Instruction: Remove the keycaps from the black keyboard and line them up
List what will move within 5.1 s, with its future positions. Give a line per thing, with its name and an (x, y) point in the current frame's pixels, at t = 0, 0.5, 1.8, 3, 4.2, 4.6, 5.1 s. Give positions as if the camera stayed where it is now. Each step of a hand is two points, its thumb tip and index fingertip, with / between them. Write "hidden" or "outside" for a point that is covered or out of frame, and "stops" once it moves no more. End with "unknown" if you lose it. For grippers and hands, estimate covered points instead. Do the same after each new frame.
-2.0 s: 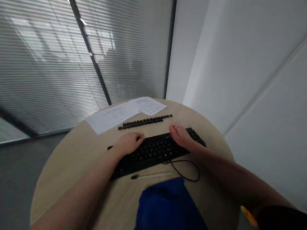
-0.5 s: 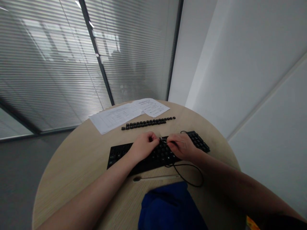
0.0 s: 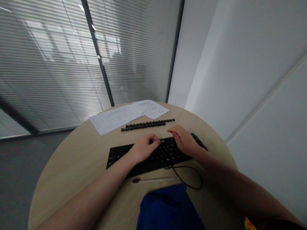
black-handled keycap puller: (176, 134) (170, 142) (174, 123) (188, 115) (192, 121) (187, 123) (183, 126)
black keycap: (159, 140) (160, 141) (169, 125) stops
left hand: (160, 141)/(156, 146) (159, 140)/(157, 145) (146, 141)/(142, 141) (146, 143)/(142, 144) (144, 143)/(149, 141) stops
right hand: (173, 133)/(167, 133) (164, 144)/(163, 141) (170, 125)/(170, 124) (189, 105)/(182, 111) (192, 118)/(191, 120) (186, 121)/(185, 122) (181, 124)/(181, 125)

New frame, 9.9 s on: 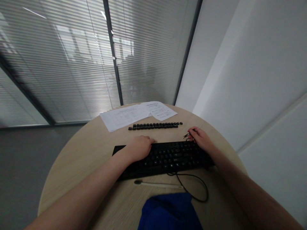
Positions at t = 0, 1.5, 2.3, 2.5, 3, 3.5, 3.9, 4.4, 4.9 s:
left hand: (150, 145)/(154, 144) (150, 145)/(154, 144) (151, 144)/(154, 144) (151, 144)/(154, 144) (151, 145)/(153, 145) (150, 143)/(151, 145) (138, 138)/(133, 143) (143, 141)/(134, 146) (144, 140)/(135, 146)
right hand: (188, 130)/(188, 132) (188, 130)/(188, 132) (189, 129)/(189, 132) (189, 129)/(189, 132) (188, 130)/(188, 131) (187, 130)/(187, 134) (188, 130)/(187, 132) (189, 130)/(187, 137) (188, 131)/(185, 138)

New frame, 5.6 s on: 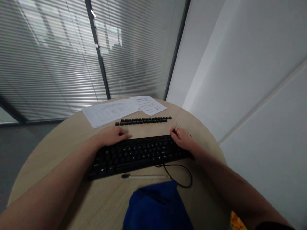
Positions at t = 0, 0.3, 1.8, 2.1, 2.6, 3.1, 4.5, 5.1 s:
black-handled keycap puller: (174, 132) (177, 131) (161, 146) (164, 143) (185, 131) (168, 144) (176, 119) (174, 119)
black keycap: (173, 137) (174, 137) (153, 138) (150, 135) (155, 134) (159, 139) (171, 121) (169, 121)
left hand: (132, 136)/(122, 142) (132, 136)/(122, 142) (154, 139)/(149, 142) (149, 136)/(146, 138) (156, 134)/(151, 137) (161, 143)/(157, 145) (130, 135)/(127, 140) (127, 136)/(128, 141)
right hand: (170, 133)/(171, 135) (173, 131)/(173, 134) (159, 151)/(158, 151) (162, 144)/(162, 147) (180, 129)/(174, 126) (161, 147)/(160, 140) (171, 122)/(170, 121) (170, 122)/(168, 120)

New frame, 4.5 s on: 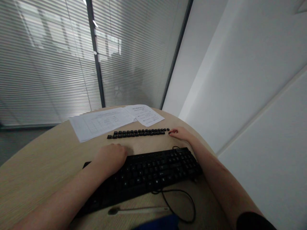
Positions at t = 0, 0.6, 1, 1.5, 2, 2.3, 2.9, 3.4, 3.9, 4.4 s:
black-handled keycap puller: (175, 132) (173, 132) (173, 132) (173, 131) (178, 127) (194, 123) (190, 135) (185, 141) (181, 146) (181, 146)
right hand: (170, 135)/(168, 133) (169, 134)/(167, 132) (167, 134)/(166, 133) (168, 134)/(166, 132) (172, 125)/(171, 127) (195, 112)/(189, 116) (191, 133)/(190, 133) (184, 137)/(182, 139) (181, 138)/(178, 144) (182, 138)/(178, 146)

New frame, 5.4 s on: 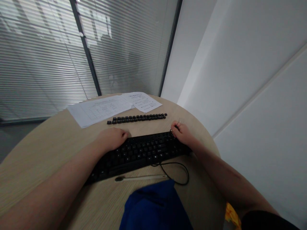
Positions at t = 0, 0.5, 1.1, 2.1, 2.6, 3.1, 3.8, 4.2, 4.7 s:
black-handled keycap puller: (176, 127) (174, 128) (176, 127) (166, 141) (161, 144) (156, 141) (164, 140) (164, 140) (183, 122)
black keycap: (172, 134) (172, 134) (173, 134) (154, 134) (152, 137) (147, 135) (154, 138) (156, 139) (177, 123)
left hand: (128, 134)/(123, 139) (128, 134)/(123, 139) (127, 134)/(124, 139) (152, 136)/(149, 138) (152, 140)/(150, 140) (146, 137)/(144, 137) (154, 142)/(151, 140) (154, 140)/(153, 140) (147, 142)/(145, 137)
right hand: (171, 127)/(172, 132) (169, 127)/(171, 132) (172, 126)/(173, 131) (163, 142)/(161, 143) (160, 149)/(157, 151) (155, 146)/(156, 148) (160, 140)/(155, 138) (160, 140)/(158, 137) (178, 123)/(179, 123)

